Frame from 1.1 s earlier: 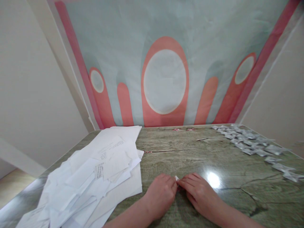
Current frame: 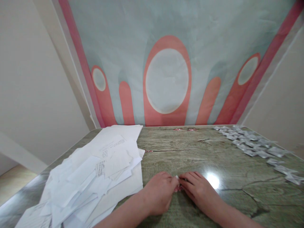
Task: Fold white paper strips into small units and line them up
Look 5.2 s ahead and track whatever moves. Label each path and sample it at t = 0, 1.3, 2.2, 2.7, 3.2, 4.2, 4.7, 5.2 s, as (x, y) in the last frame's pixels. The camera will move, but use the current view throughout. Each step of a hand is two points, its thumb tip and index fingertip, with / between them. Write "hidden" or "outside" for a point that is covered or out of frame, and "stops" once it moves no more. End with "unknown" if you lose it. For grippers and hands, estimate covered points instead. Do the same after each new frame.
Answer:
left hand: (173, 194)/(178, 191) (175, 179)/(174, 179) (175, 177)/(174, 176) (174, 178)/(173, 174) (175, 178)/(173, 174) (218, 195)/(224, 183) (200, 198)/(210, 197) (176, 190)/(177, 183)
right hand: (184, 186)/(178, 183) (182, 177)/(184, 183) (181, 179)/(184, 182) (182, 179)/(180, 179) (186, 187)/(180, 184) (189, 190)/(178, 180) (186, 190)/(177, 180) (187, 189)/(178, 180)

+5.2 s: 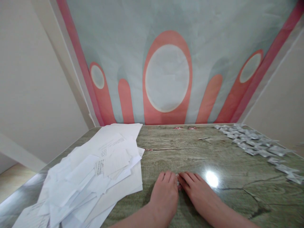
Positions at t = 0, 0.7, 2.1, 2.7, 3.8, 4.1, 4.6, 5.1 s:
left hand: (176, 189)/(177, 182) (179, 186)/(177, 183) (181, 180)/(179, 184) (186, 187)/(180, 176) (184, 188)/(182, 181) (180, 185)/(180, 186) (177, 183)/(178, 184) (178, 179)/(176, 182)
right hand: (187, 188)/(178, 179) (188, 187)/(180, 183) (184, 182)/(183, 188) (187, 185)/(179, 183) (187, 181)/(186, 185) (186, 182)/(185, 187) (185, 180)/(185, 184) (183, 177)/(186, 182)

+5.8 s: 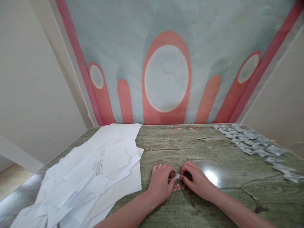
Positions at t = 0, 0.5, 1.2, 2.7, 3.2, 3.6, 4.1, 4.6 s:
left hand: (175, 180)/(176, 176) (178, 184)/(181, 180) (177, 179)/(179, 178) (178, 179)/(178, 178) (178, 178)/(177, 181) (179, 178)/(178, 180) (179, 177)/(178, 181) (178, 174)/(178, 175)

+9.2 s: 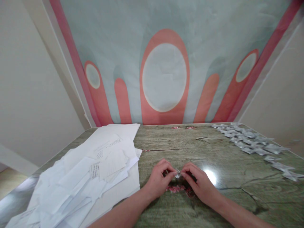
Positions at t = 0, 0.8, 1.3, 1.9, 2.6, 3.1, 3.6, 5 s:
small folded white paper unit: (178, 174) (179, 175) (178, 175) (178, 175) (179, 174) (179, 180) (180, 180) (179, 170)
left hand: (177, 173)/(176, 176) (177, 175)/(176, 174) (177, 176)/(177, 178) (178, 174)/(177, 177) (174, 174)/(177, 173) (176, 179)/(176, 180) (175, 179)/(178, 181) (178, 174)/(175, 168)
right hand: (184, 174)/(183, 178) (184, 174)/(183, 177) (183, 174)/(183, 178) (184, 174)/(183, 178) (185, 174)/(184, 178) (183, 177)/(180, 181) (183, 177)/(182, 181) (186, 171)/(184, 172)

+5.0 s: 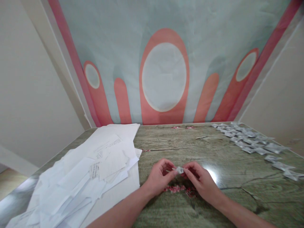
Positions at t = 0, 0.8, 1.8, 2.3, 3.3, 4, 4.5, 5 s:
small folded white paper unit: (180, 170) (178, 173) (177, 171) (178, 173) (178, 173) (178, 173) (202, 150) (255, 153)
left hand: (179, 174)/(175, 168) (179, 177)/(178, 176) (178, 175)/(177, 170) (175, 172)/(177, 174) (172, 170)/(174, 172) (172, 170)/(174, 173) (170, 165)/(173, 166) (170, 167)/(172, 167)
right hand: (186, 171)/(184, 172) (184, 177)/(181, 175) (185, 172)/(182, 173) (184, 173)/(181, 176) (185, 174)/(182, 173) (186, 174)/(184, 177) (211, 150)/(208, 151) (262, 152)/(264, 151)

